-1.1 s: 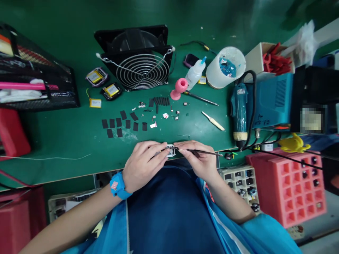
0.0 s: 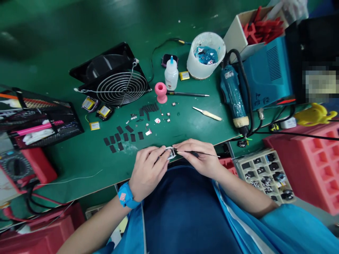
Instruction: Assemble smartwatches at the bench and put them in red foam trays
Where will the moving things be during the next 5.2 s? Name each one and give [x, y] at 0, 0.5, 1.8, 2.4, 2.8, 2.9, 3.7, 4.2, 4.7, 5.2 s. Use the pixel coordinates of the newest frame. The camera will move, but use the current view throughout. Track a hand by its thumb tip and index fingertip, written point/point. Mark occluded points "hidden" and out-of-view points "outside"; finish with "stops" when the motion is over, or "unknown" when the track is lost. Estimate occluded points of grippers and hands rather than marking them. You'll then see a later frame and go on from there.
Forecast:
white smartwatch case with attached battery: [170, 153] [170, 154] [166, 155] [167, 156] [166, 156] [165, 156] [165, 155] [165, 155] [167, 157] [166, 160]
black tweezers: [197, 153] [198, 158] [196, 160] [196, 161] [196, 170] [196, 170] [196, 153] [197, 148] [196, 146] [192, 134]
left hand: [166, 159]/[171, 151] [165, 159]/[170, 152] [165, 161]/[168, 154] [165, 161]/[167, 154] [165, 161]/[167, 154] [165, 160]/[167, 154] [166, 158]/[166, 152] [165, 158]/[168, 152] [164, 161]/[168, 148] [167, 166]/[168, 148]
right hand: [179, 154]/[174, 155] [179, 156]/[172, 157] [175, 161]/[168, 162] [176, 160]/[168, 161] [175, 163]/[168, 162] [176, 163]/[168, 162] [174, 154]/[168, 155] [178, 152]/[173, 153] [178, 151]/[174, 153] [186, 145]/[196, 146]

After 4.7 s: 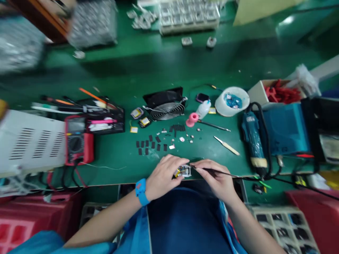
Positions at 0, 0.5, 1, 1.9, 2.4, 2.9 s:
white smartwatch case with attached battery: [184, 171] [182, 174] [184, 174] [191, 186] [192, 177] [202, 186]
black tweezers: [211, 170] [209, 158] [212, 155] stops
left hand: [180, 174]/[188, 163] [180, 180]/[186, 163] [184, 180]/[185, 168] [189, 187]/[198, 175] unknown
right hand: [197, 168]/[193, 168] [206, 164]/[212, 169] [186, 178]/[184, 171] [196, 198]/[196, 180] [200, 199]/[193, 168] [212, 202]/[207, 181]

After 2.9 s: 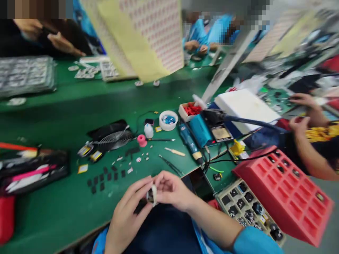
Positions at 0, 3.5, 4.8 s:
white smartwatch case with attached battery: [152, 195] [134, 192] [145, 189]
left hand: [148, 200]/[153, 186] [136, 194]/[134, 177] [140, 196]/[144, 190]
right hand: [156, 203]/[157, 189] [135, 196]/[141, 184] [169, 164]/[173, 168]

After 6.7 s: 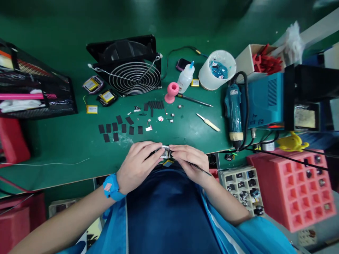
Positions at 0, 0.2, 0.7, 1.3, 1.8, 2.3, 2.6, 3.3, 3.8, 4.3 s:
black tweezers: [193, 165] [194, 166] [187, 169] [193, 155] [192, 153] [193, 159] [193, 157] [194, 161] [192, 152] [192, 158]
right hand: [176, 159]/[170, 158] [175, 158]/[169, 157] [176, 161]/[168, 160] [175, 152]/[170, 153] [174, 151]/[169, 152] [176, 153]/[171, 154] [176, 152]/[171, 154] [177, 155]/[171, 156] [175, 150]/[171, 152] [175, 155]/[170, 156]

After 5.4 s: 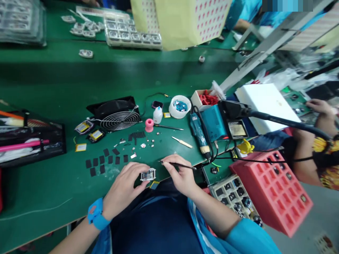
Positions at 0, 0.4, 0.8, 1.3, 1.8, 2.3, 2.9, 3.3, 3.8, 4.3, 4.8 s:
black tweezers: [178, 165] [177, 151] [177, 151] [177, 151] [177, 151] [177, 151] [178, 151] [178, 154] [171, 169] stops
cream-handled pry tool: [182, 143] [182, 143] [181, 141] [176, 163] [165, 164] [179, 151] [187, 137] stops
left hand: [148, 178]/[151, 172] [149, 176]/[151, 169] [147, 176]/[150, 170] [149, 177]/[147, 177] [147, 174]/[146, 182] [148, 175]/[147, 178] [145, 178]/[149, 171] [145, 176]/[148, 171] [146, 175]/[150, 173] stops
right hand: [166, 163]/[162, 167] [175, 148]/[181, 147] [188, 146]/[184, 147] [169, 163]/[166, 168] [157, 167]/[154, 167] [168, 152]/[169, 161] [173, 154]/[179, 154] [169, 159]/[170, 156] [156, 176]/[153, 175] [158, 175]/[155, 175] [159, 175]/[156, 176]

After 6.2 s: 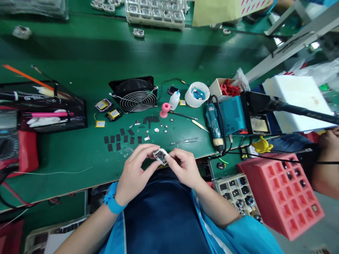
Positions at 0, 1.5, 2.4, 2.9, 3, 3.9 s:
white smartwatch case with attached battery: [160, 156] [168, 177] [169, 178] [159, 155] stops
black tweezers: [185, 141] [185, 141] [185, 141] [185, 141] [185, 141] [193, 143]
left hand: [161, 161]/[161, 150] [169, 179]/[174, 169] [165, 178]/[173, 170] [160, 160]/[160, 150] [157, 158]/[157, 150] [154, 160]/[160, 156]
right hand: [165, 157]/[168, 166] [176, 183]/[174, 169] [172, 181]/[176, 169] [158, 158]/[157, 154] [161, 156]/[160, 152] [183, 142]/[182, 140]

